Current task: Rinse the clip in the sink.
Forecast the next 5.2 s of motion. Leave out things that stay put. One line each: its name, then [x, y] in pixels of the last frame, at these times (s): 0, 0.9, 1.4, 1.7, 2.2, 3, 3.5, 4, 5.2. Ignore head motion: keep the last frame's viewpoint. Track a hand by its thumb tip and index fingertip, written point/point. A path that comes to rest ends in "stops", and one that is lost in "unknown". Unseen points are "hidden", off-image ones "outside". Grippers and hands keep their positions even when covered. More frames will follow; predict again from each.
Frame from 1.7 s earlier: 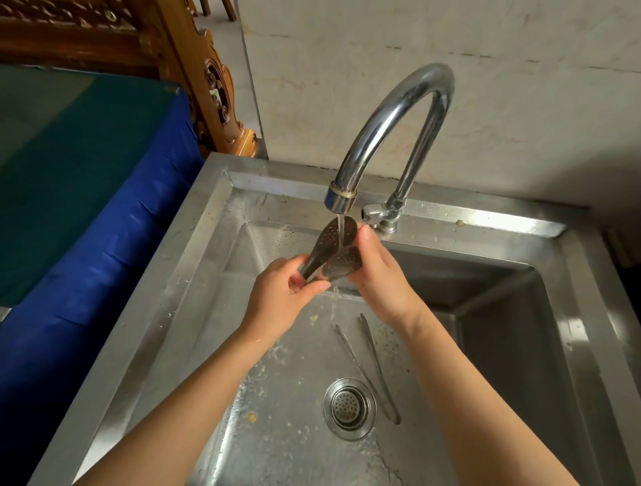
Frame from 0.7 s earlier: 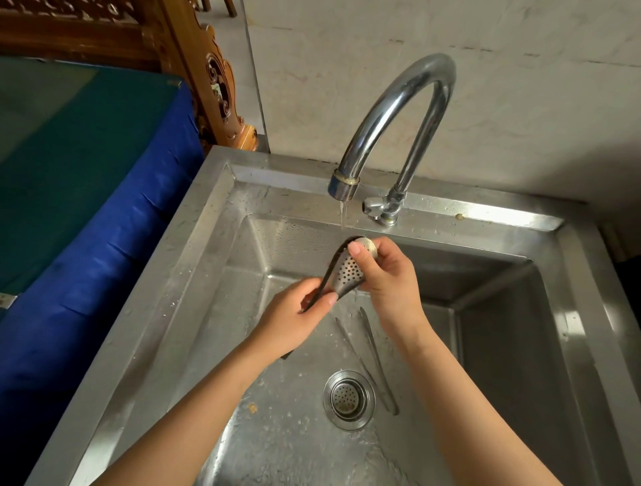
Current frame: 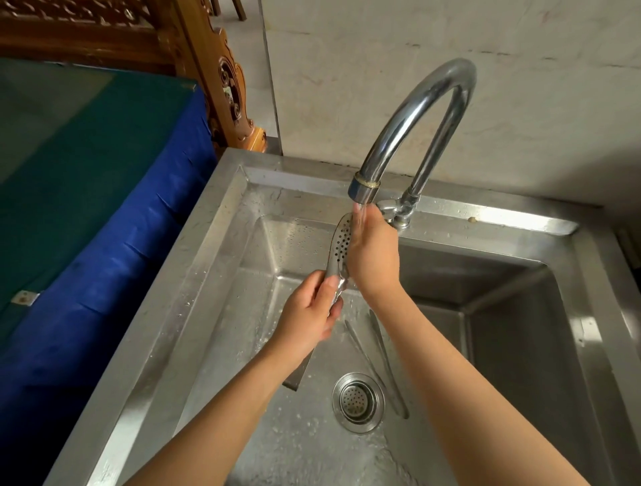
perforated steel tongs: [324, 296] [328, 292] [334, 293] [334, 279] [343, 283] [341, 314] [328, 312] [343, 299] [367, 308]
perforated steel tongs: [381, 364] [381, 364] [381, 364] [381, 364] [381, 364] [393, 352] [378, 316] [374, 299] [390, 306]
left hand: [337, 276]/[342, 296] [339, 264]/[346, 288] [361, 229]/[366, 266] [339, 204]/[355, 245] [350, 239]/[353, 248] [348, 282]/[350, 280] [336, 271]/[336, 262] [357, 251]/[358, 240] [376, 258]/[391, 252]
right hand: [357, 204]/[347, 226] [352, 202]/[355, 222] [333, 236]/[345, 205] [362, 257]/[352, 239] [384, 364]/[395, 360] [390, 353]/[392, 353] [364, 306]/[361, 313] [367, 285]/[363, 288] [379, 305]/[384, 310]

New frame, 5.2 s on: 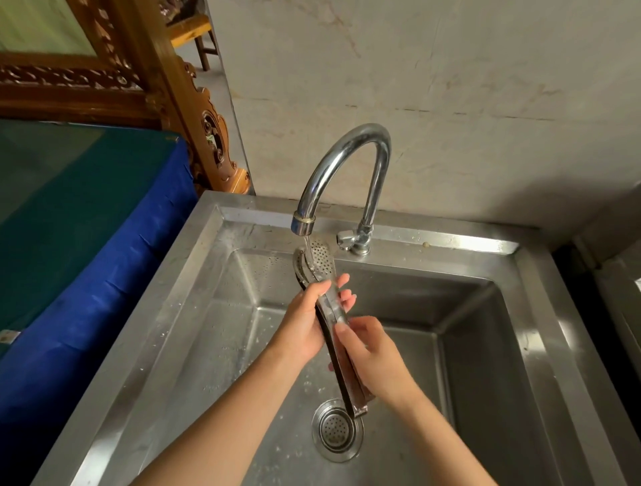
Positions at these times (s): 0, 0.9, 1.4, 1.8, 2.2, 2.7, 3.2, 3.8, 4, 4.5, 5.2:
perforated steel tongs: [327, 329] [317, 329] [317, 322] [319, 304] [309, 279] [294, 245] [311, 263] [303, 295] [302, 294] [295, 301] [334, 338]
perforated steel tongs: [338, 323] [332, 337] [335, 338] [334, 310] [324, 286] [313, 252] [323, 258] [309, 287] [307, 285] [300, 292] [349, 334]
left hand: [332, 282]/[347, 276] [317, 261]/[327, 270] [304, 246]/[334, 269] [340, 245]/[345, 251] [310, 215]/[327, 236] [320, 234]/[325, 235] [328, 230]/[325, 250] [325, 262]/[317, 278] [323, 261]/[315, 277] [314, 266]/[309, 286] [358, 296]/[350, 313]
right hand: [335, 324]/[342, 329] [321, 343]/[335, 357] [328, 357]/[340, 366] [326, 321]/[338, 336] [312, 301]/[319, 317] [306, 247]/[313, 284] [332, 272]/[326, 301] [346, 237]/[333, 253] [345, 239]/[333, 254] [346, 243]/[338, 269] [373, 281]/[375, 309]

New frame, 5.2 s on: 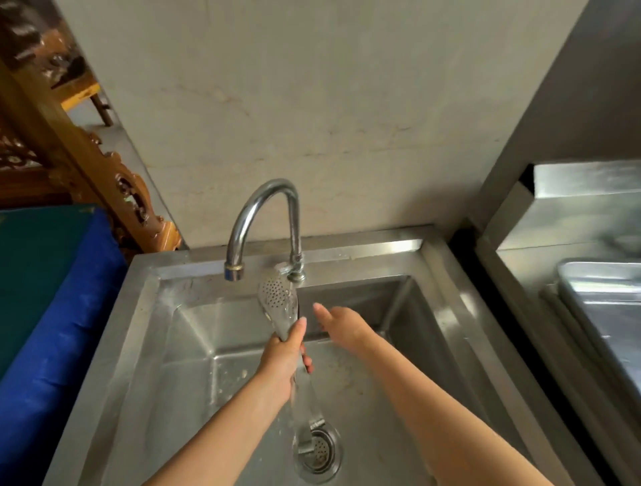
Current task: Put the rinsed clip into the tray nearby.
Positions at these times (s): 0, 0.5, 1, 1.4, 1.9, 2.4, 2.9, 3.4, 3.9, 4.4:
perforated steel tongs: [292, 361] [566, 292] outside outside outside outside outside outside outside outside
perforated steel tongs: [301, 353] outside hidden hidden outside outside outside outside stops
left hand: [305, 316]/[302, 334] [600, 228]/[593, 265] outside outside outside outside outside outside outside outside
right hand: [315, 300]/[324, 323] [602, 323]/[571, 321] outside outside outside outside outside outside outside outside

